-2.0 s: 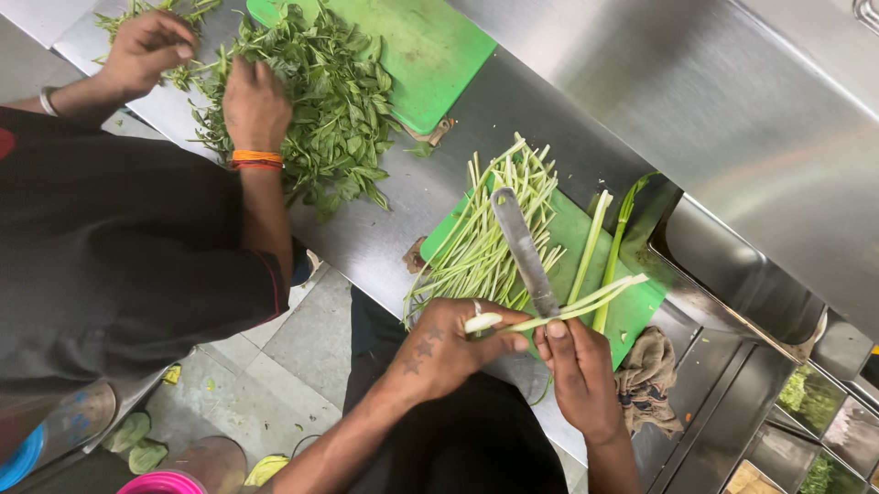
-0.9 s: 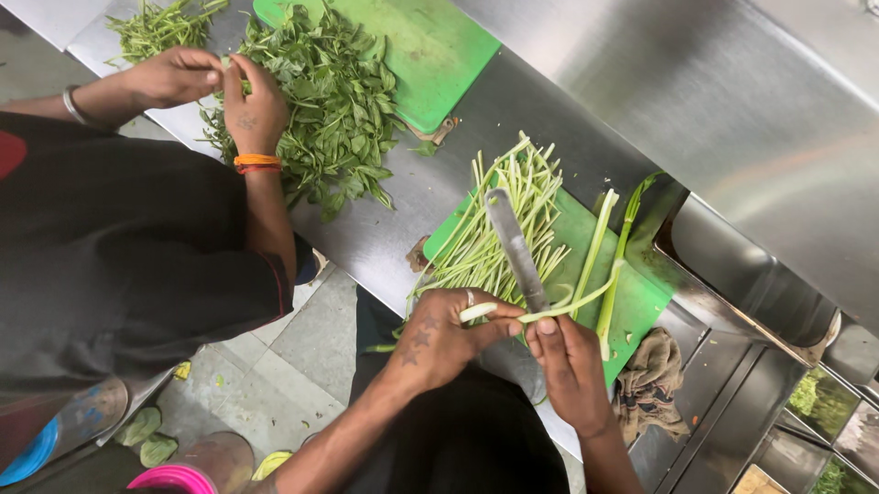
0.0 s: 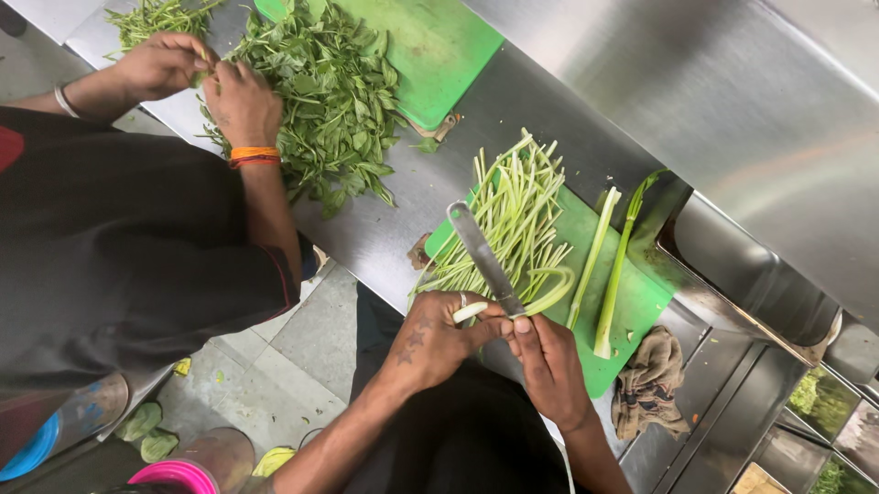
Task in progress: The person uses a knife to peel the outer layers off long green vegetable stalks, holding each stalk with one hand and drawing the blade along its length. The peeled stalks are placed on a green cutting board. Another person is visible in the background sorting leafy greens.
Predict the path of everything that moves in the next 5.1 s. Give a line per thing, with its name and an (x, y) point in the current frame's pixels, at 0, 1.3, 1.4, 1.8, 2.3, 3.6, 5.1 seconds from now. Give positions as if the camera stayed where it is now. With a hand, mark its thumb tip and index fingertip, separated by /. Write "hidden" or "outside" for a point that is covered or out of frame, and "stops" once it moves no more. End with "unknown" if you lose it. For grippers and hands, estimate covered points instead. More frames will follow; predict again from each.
knife with black handle: (492, 272) (516, 268) (527, 278) (503, 290) (434, 398) (434, 355) (487, 294)
green stalk with white end: (529, 307) (497, 338) (500, 363) (516, 340) (422, 238) (323, 354) (490, 344)
left hand: (505, 326)/(506, 313) (496, 291)/(512, 318) (494, 261)/(523, 303) (556, 254)/(564, 282) (481, 218)/(458, 230) (405, 318)/(392, 319) (473, 344)/(491, 333)
right hand: (522, 317)/(514, 340) (539, 312)/(522, 341) (545, 315)/(529, 347) (537, 336)/(520, 378) (495, 431)/(487, 405) (476, 403)/(481, 371) (494, 355)/(505, 340)

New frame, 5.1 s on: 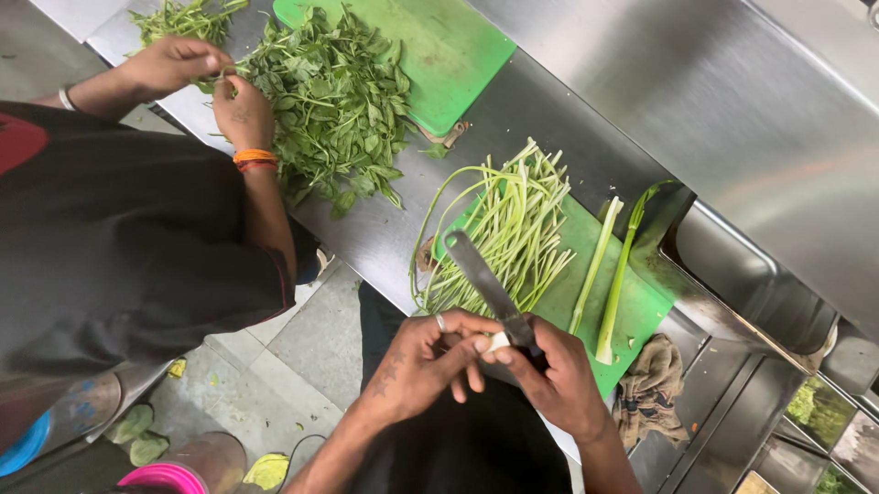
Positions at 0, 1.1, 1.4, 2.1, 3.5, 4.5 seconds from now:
knife with black handle: (494, 294) (521, 278) (516, 280) (507, 277) (430, 454) (588, 290)
green stalk with white end: (497, 342) (533, 322) (551, 319) (549, 312) (459, 218) (552, 327)
left hand: (481, 341)/(498, 332) (529, 333)/(534, 316) (532, 335)/(538, 322) (524, 338)/(531, 319) (472, 172)/(485, 170) (552, 331)/(572, 329)
right hand: (501, 353)/(511, 339) (548, 327)/(538, 328) (548, 327)/(536, 335) (538, 322)/(530, 335) (484, 483)/(484, 462) (576, 338)/(574, 322)

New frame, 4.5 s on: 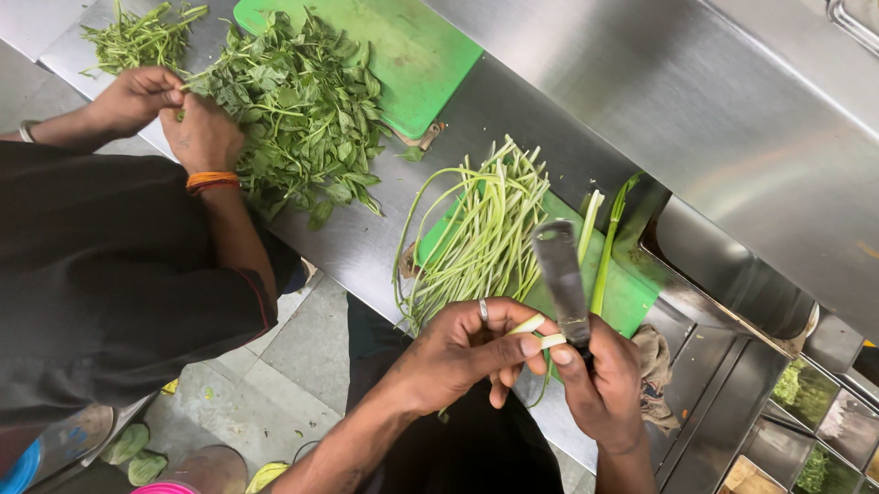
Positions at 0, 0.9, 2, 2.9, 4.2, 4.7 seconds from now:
knife with black handle: (567, 294) (567, 272) (537, 263) (567, 256) (552, 311) (540, 288)
green stalk with white end: (533, 335) (521, 331) (504, 339) (474, 301) (539, 344) (545, 333)
left hand: (531, 341)/(552, 336) (514, 328)/(533, 323) (514, 320)/(532, 315) (482, 289)/(494, 271) (526, 352)/(546, 335) (532, 344)/(545, 328)
right hand: (558, 344)/(555, 326) (571, 322)/(554, 342) (543, 314)/(519, 320) (556, 315)/(544, 330) (544, 349)/(551, 333) (551, 337)/(537, 338)

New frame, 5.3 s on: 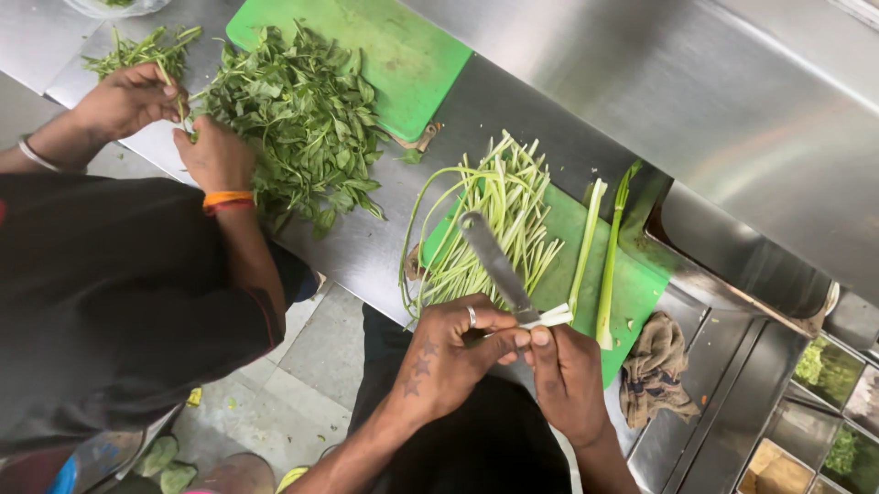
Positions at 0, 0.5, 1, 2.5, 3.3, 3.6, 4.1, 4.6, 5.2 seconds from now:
knife with black handle: (507, 279) (575, 277) (565, 287) (627, 290) (614, 265) (607, 265) (578, 274) (536, 276) (535, 263)
green stalk with white end: (543, 320) (495, 262) (479, 254) hidden hidden hidden hidden hidden hidden
pale green stalk with white end: (585, 247) (585, 247) (585, 247) (528, 336) (560, 321) (566, 321) (561, 324) (556, 322) (549, 311)
left hand: (522, 334)/(529, 329) (502, 274)/(495, 261) (492, 272)/(483, 260) (493, 320)/(526, 314) (541, 332)/(559, 309) (531, 331)/(546, 300) (525, 333)/(537, 309) (521, 332)/(528, 307) (509, 316)/(514, 294)
right hand: (539, 327)/(527, 344) (561, 327)/(567, 355) (543, 323)/(547, 336) (530, 345)/(568, 328) (561, 332)/(551, 334) (594, 327)/(564, 343) (573, 332)/(539, 342) (546, 327)/(522, 344) (544, 312)/(513, 327)

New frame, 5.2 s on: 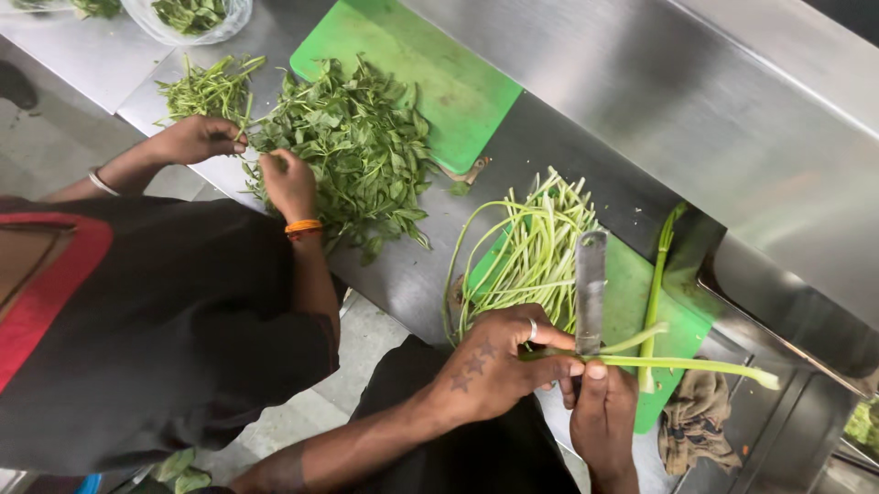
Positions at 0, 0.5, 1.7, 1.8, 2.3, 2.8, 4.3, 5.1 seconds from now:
knife with black handle: (591, 309) (590, 306) (535, 412) (612, 323) (701, 281) (690, 325) (612, 305) (561, 319)
pale green stalk with white end: (604, 358) (604, 354) (489, 191) (509, 228) (515, 326) (566, 355) (591, 350) (574, 364)
left hand: (577, 368)/(581, 345) (557, 349)/(568, 330) (489, 196)/(499, 201) (508, 239)/(515, 244) (518, 294)/(496, 293) (574, 372)/(598, 352) (590, 367)/(595, 351) (551, 380)/(562, 370)
right hand: (601, 360)/(565, 370) (606, 355)/(570, 380) (598, 480)/(589, 432) (573, 390)/(575, 383) (614, 339)/(619, 332) (605, 377)/(620, 369) (608, 362)/(589, 351) (575, 372)/(551, 380)

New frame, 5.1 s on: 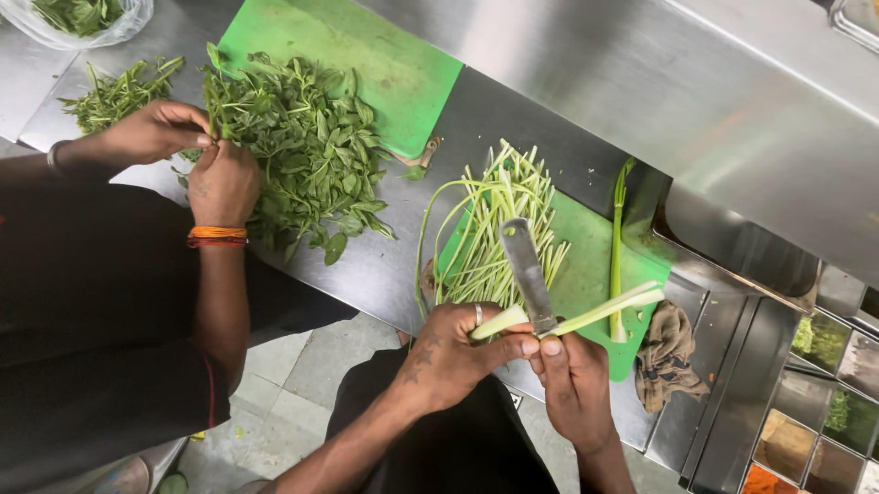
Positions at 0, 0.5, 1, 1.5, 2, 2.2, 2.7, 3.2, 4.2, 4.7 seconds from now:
knife with black handle: (532, 288) (548, 288) (515, 282) (525, 265) (523, 273) (506, 282) (490, 359) (546, 265) (594, 246) (629, 257)
pale green stalk with white end: (549, 329) (547, 334) (545, 323) (546, 304) (521, 331) (519, 306) (492, 241) (489, 214) (501, 210) (545, 294)
left hand: (529, 348)/(538, 337) (527, 359)/(536, 332) (525, 341)/(533, 327) (527, 323)/(539, 312) (549, 225)/(569, 238) (526, 212)/(545, 222) (515, 206)/(522, 222) (508, 221)/(495, 211) (533, 207)/(502, 183) (548, 295)/(570, 276)
right hand: (551, 336)/(530, 348) (569, 333)/(548, 361) (548, 328)/(522, 330) (550, 312)/(529, 332) (546, 311)/(530, 355) (534, 325)/(516, 368) (524, 405)/(520, 409) (547, 321)/(543, 344) (580, 297)/(570, 316) (591, 315)/(589, 328)

